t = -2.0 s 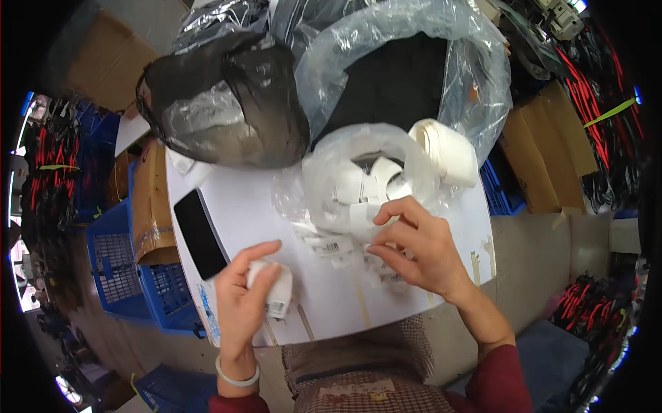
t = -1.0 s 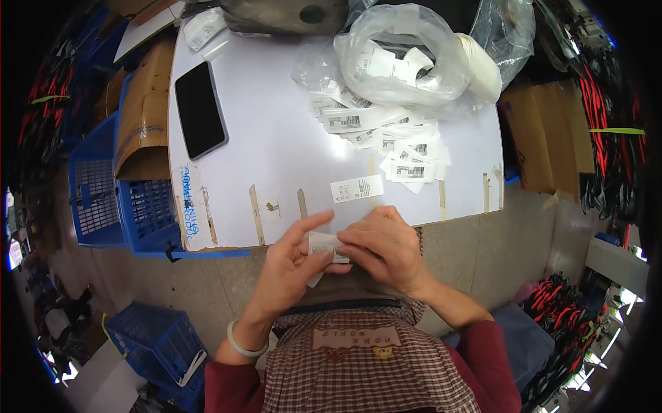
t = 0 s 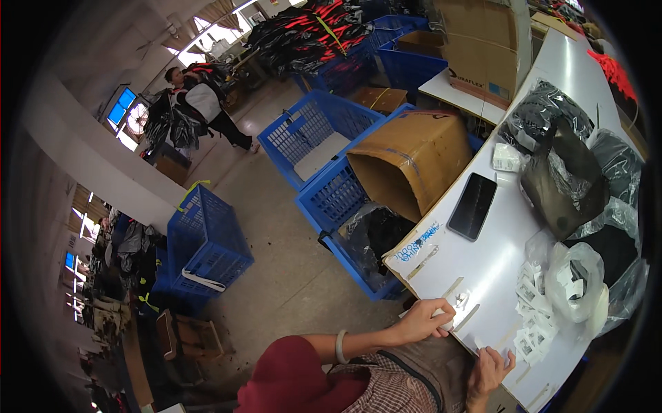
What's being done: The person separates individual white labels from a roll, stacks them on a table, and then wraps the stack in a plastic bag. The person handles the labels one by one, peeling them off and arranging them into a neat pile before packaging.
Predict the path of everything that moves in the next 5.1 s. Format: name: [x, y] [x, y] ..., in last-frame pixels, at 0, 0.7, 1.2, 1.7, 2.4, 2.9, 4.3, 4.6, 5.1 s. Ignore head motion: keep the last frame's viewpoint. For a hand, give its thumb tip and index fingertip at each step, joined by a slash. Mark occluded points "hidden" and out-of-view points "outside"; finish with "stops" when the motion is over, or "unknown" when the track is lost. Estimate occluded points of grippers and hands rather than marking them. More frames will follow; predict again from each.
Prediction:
white label backing strip: [446, 319] [445, 302] [460, 296] [461, 291] [461, 292] [483, 300] [520, 323] [616, 319] [595, 291]
white barcode label: [499, 332] [499, 332] [499, 332] [490, 337] [487, 337] [534, 368] hidden hidden hidden
left hand: [451, 316]/[453, 315] [464, 329]/[452, 329] [477, 330]/[460, 328] [476, 329]/[458, 329] [480, 329]/[460, 331] [493, 319]/[471, 324] [515, 364]/[512, 357] [520, 373]/[546, 355] [479, 340]/[497, 310]
right hand: [483, 359]/[484, 349] [494, 343]/[517, 317] [514, 340]/[528, 320] [494, 341]/[494, 346] [491, 341]/[493, 346] [538, 373]/[537, 369] [529, 360]/[517, 368] [609, 334]/[612, 328] [599, 290]/[602, 305]

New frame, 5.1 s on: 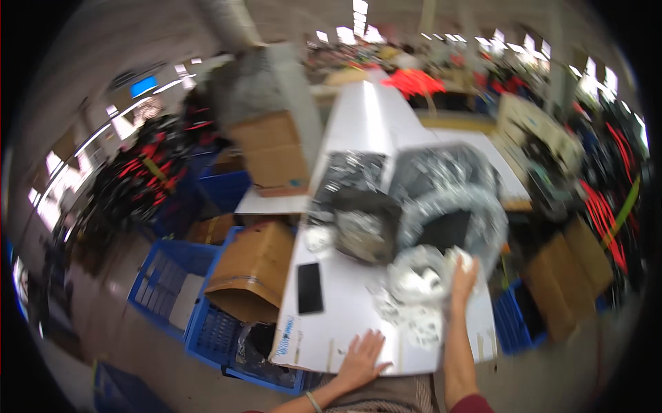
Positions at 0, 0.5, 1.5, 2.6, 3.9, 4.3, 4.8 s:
left hand: [392, 363]/[385, 337] [354, 370]/[353, 364] [341, 362]/[337, 361] [416, 343]/[410, 315] [403, 338]/[390, 303] [395, 331]/[388, 290] [391, 334]/[389, 300]
right hand: [462, 256]/[477, 258] [490, 250]/[501, 246] [480, 330]/[477, 334] [429, 344]/[444, 313] [420, 330]/[433, 305] [419, 332]/[426, 304] [420, 336]/[421, 309]

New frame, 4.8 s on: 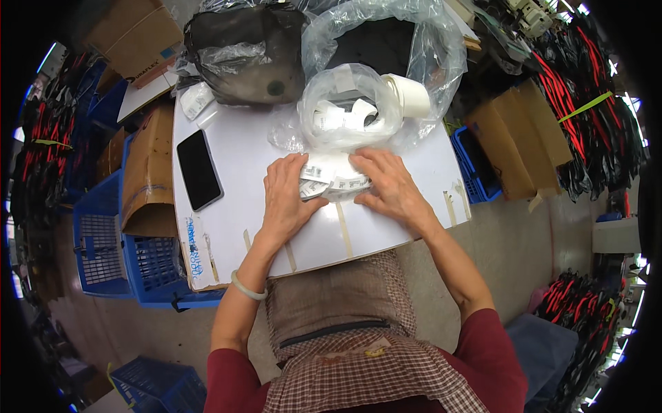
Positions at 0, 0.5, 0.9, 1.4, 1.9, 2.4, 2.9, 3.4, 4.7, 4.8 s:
pile of white barcode labels: [333, 177] [333, 186] [336, 191] [334, 196] [340, 194] [337, 194] [330, 204] [334, 209] [339, 220] [338, 223]
left hand: [322, 203]/[305, 155] [315, 205]/[302, 159] [315, 209]/[305, 160] [308, 213]/[304, 200] [311, 197]/[310, 165] [311, 195]/[306, 162] [315, 200]/[309, 169] [330, 224]/[329, 184] [332, 242]/[331, 186] [333, 244]/[332, 187]
right hand: [362, 199]/[356, 160] [361, 207]/[359, 160] [362, 211]/[359, 166] [361, 212]/[363, 185] [363, 217]/[362, 194] [365, 214]/[365, 183] [348, 229]/[341, 204] [341, 224]/[327, 172] [348, 224]/[347, 202] [347, 220]/[348, 208]

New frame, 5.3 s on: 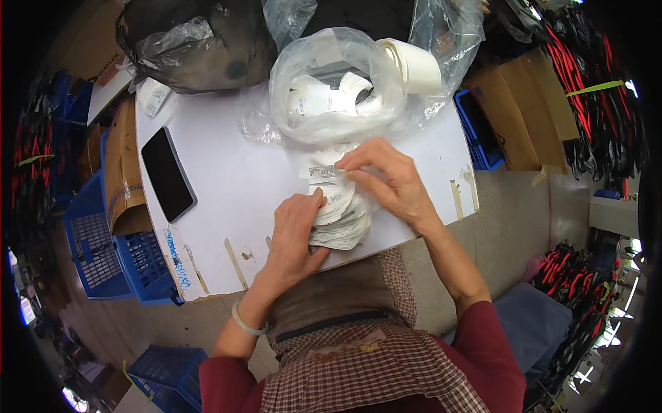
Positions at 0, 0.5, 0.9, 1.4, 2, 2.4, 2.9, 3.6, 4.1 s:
pile of white barcode labels: [338, 215] [337, 211] [338, 214] [334, 216] [329, 219] [304, 247] [329, 237] stops
left hand: [322, 244]/[321, 191] [324, 244]/[313, 188] [325, 240]/[310, 185] [324, 241]/[307, 184] [324, 236]/[313, 192] [303, 259]/[290, 215] [323, 258]/[320, 213] [324, 260]/[322, 216] [324, 260]/[325, 218]
right hand: [352, 178]/[350, 170] [379, 194]/[374, 179] [360, 212]/[358, 188] [352, 241]/[349, 201] [380, 221]/[392, 191] [348, 209]/[353, 160] [342, 206]/[341, 157] [348, 196]/[355, 166] [344, 195]/[354, 159]

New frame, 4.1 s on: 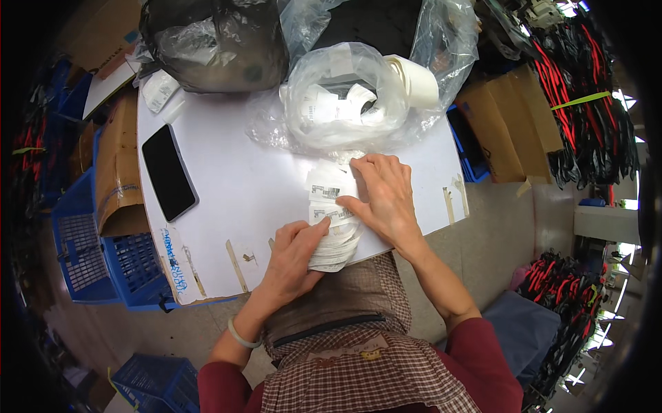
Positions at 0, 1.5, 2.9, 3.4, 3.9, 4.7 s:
pile of white barcode labels: [334, 242] [334, 242] hidden hidden hidden [317, 243]
left hand: [323, 264]/[329, 221] [326, 261]/[328, 219] [323, 235]/[319, 203] [325, 235]/[319, 206] [329, 247]/[327, 217] [323, 258]/[292, 207]
right hand: [345, 200]/[356, 166] [366, 151]/[362, 135] [322, 117]/[328, 116] [288, 128]/[299, 123] [287, 147]/[297, 139] [333, 236]/[317, 220]

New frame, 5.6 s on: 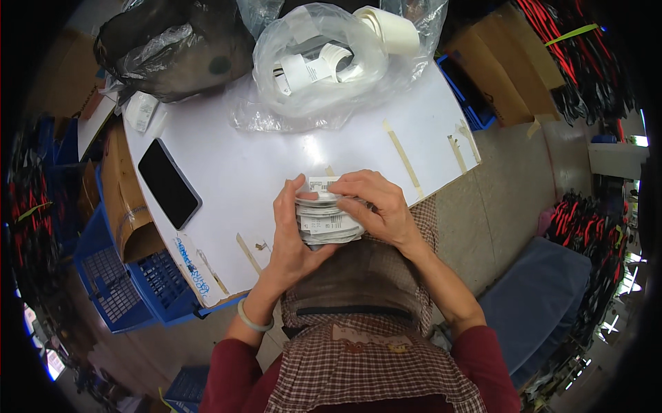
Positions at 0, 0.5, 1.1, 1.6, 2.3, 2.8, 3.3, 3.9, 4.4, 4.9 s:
pile of white barcode labels: [329, 215] [329, 217] [338, 213] [339, 221] [338, 215] [342, 224] [332, 237] [329, 236] [329, 228] [329, 229]
white barcode label: hidden [315, 197] [364, 131] [337, 193] hidden hidden hidden hidden hidden hidden
white barcode label: hidden hidden hidden hidden hidden hidden hidden hidden [335, 175] [400, 179]
left hand: [338, 241]/[293, 180] [344, 239]/[286, 177] [344, 240]/[295, 178] [341, 241]/[310, 179] [338, 239]/[305, 179] [341, 243]/[322, 191] [327, 254]/[315, 208] [331, 248]/[300, 200] [330, 244]/[293, 199] [329, 245]/[298, 201]
right hand: [338, 215]/[335, 185] [326, 203]/[323, 191] [374, 133]/[367, 133] [340, 203]/[340, 189] [354, 184]/[358, 181] [348, 190]/[353, 185] [332, 200]/[332, 173] [320, 200]/[325, 194] [339, 171]/[337, 173] [402, 184]/[398, 178]

